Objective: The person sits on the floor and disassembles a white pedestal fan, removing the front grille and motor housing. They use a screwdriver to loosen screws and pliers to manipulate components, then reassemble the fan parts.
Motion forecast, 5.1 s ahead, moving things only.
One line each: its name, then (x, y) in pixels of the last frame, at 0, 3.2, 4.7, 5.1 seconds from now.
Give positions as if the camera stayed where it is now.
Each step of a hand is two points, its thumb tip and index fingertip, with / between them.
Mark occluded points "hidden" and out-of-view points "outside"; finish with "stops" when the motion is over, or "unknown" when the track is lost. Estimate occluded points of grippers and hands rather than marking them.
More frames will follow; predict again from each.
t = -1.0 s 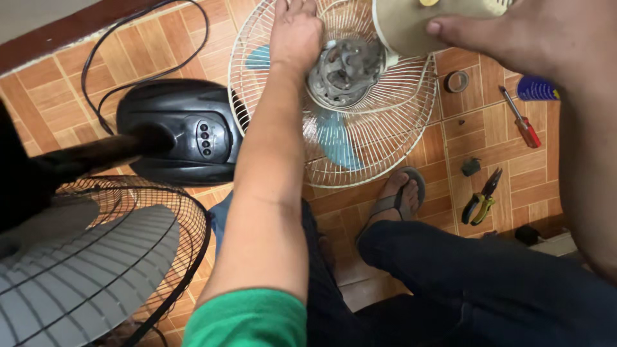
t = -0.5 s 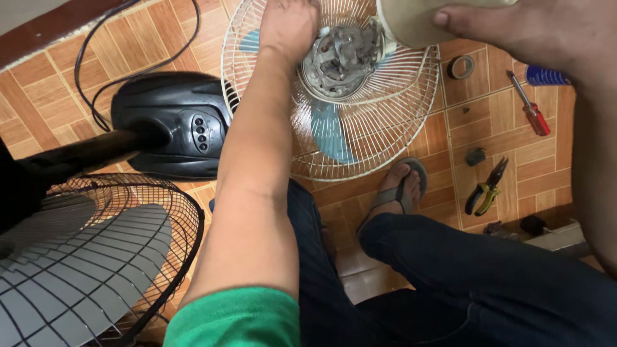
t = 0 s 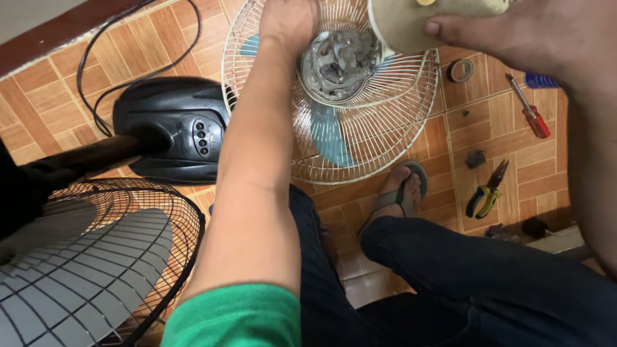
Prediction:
left hand: (307, 18)/(306, 13) (337, 49)/(334, 35) (339, 46)/(331, 19) (338, 39)/(333, 40)

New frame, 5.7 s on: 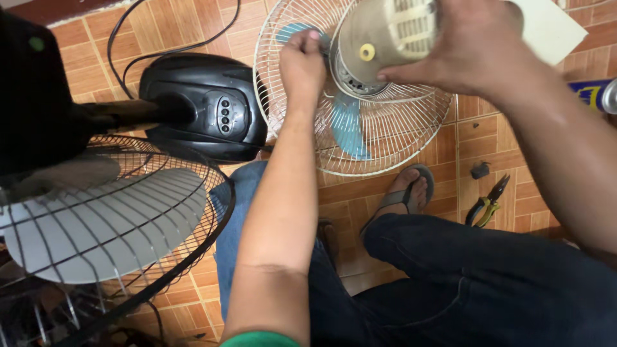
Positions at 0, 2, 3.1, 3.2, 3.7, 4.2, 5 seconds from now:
cream vented motor cover: hidden hidden (378, 59) (378, 60) (377, 59) (390, 64) (384, 62)
left hand: (315, 31)/(315, 31) (345, 41)/(344, 44) (343, 45)/(342, 46) (342, 37)/(343, 36) (386, 40)/(352, 1) (378, 48)/(363, 9) (344, 28)/(361, 31)

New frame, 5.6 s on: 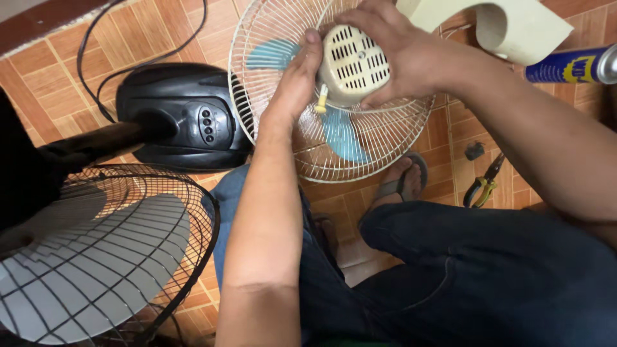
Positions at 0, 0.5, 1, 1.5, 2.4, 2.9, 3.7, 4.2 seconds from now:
cream vented motor cover: (354, 64) (353, 66) (354, 57) (369, 54) (362, 61) (338, 59) stops
white fan with blue blades: (334, 82) (336, 85) (332, 81) (350, 75) (354, 75) (354, 73) (344, 76) (336, 77)
left hand: (313, 34)/(324, 30) (324, 39)/(322, 31) (335, 44)/(329, 20) (361, 114)/outside (343, 105)/(363, 9) (337, 117)/(303, 38) (300, 73)/(292, 61) (321, 102)/(301, 59)
right hand: (370, 111)/(344, 17) (365, 112)/(342, 21) (361, 110)/(355, 7) (417, 59)/(392, 21) (408, 52)/(388, 35) (360, 108)/(355, 11) (349, 108)/(338, 1) (345, 99)/(337, 10)

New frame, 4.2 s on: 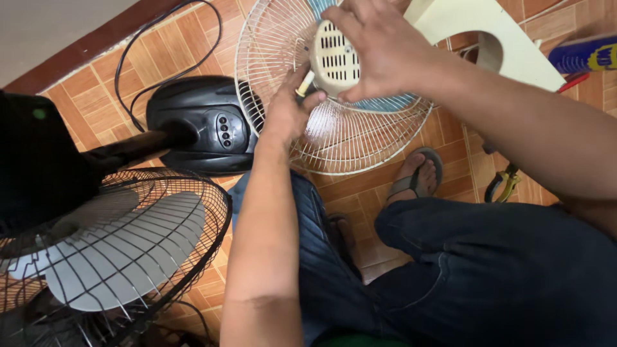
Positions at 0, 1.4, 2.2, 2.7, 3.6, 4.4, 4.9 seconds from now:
cream vented motor cover: (339, 58) (349, 41) (349, 47) (346, 48) (337, 58) (341, 89) (356, 105)
white fan with blue blades: (335, 77) (327, 76) (325, 77) (325, 77) (326, 77) (334, 79) (344, 64)
left hand: (325, 102)/(304, 63) (347, 103)/(300, 60) (345, 102)/(298, 53) (346, 104)/(301, 57) (349, 105)/(303, 57) (310, 88)/(315, 65) (357, 54)/(358, 52)
right hand: (346, 98)/(331, 14) (360, 83)/(358, 5) (361, 84)/(368, 5) (360, 89)/outside (344, 94)/(330, 11) (354, 124)/(317, 64) (371, 119)/(331, 89)

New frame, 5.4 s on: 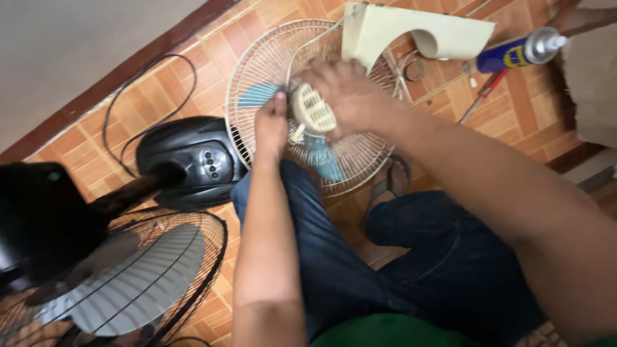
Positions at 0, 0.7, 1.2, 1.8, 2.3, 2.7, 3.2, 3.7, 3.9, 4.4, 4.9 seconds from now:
cream vented motor cover: (314, 109) (308, 103) (302, 106) (299, 110) (300, 112) (310, 103) (346, 76) (345, 85) (355, 93) (332, 93) (317, 90)
white fan with blue blades: (314, 108) (311, 107) (307, 110) (307, 113) (308, 114) (312, 113) (330, 93) (353, 97) (372, 99) (367, 101) (363, 97)
left hand: (282, 94)/(288, 103) (292, 136)/(292, 119) (291, 120)/(291, 120) (291, 119)/(294, 128) (304, 133)/(292, 132) (312, 143)/(285, 118) (357, 113)/(313, 55) (347, 90)/(318, 58) (351, 89)/(323, 59) (334, 84)/(308, 54) (323, 79)/(289, 46)
right hand: (333, 144)/(300, 76) (333, 133)/(303, 65) (331, 135)/(301, 67) (333, 133)/(302, 69) (333, 134)/(305, 75) (338, 141)/(307, 53) (360, 118)/(343, 47) unknown

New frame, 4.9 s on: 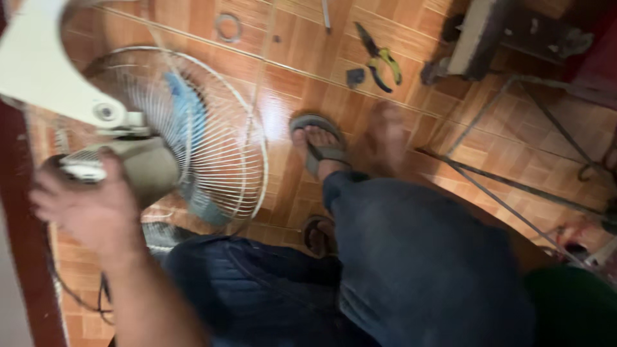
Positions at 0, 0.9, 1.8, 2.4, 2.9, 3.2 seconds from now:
cream vented motor cover: (121, 172) (99, 173) (149, 303) stops
white fan with blue blades: (164, 143) (126, 158) (175, 189) stops
left hand: (112, 158)/(43, 165) (98, 149)/(35, 163) outside outside (242, 4)/outside (227, 25)/(218, 20)
right hand: (356, 137)/(371, 103) (293, 45)/outside outside outside (253, 16)/outside outside

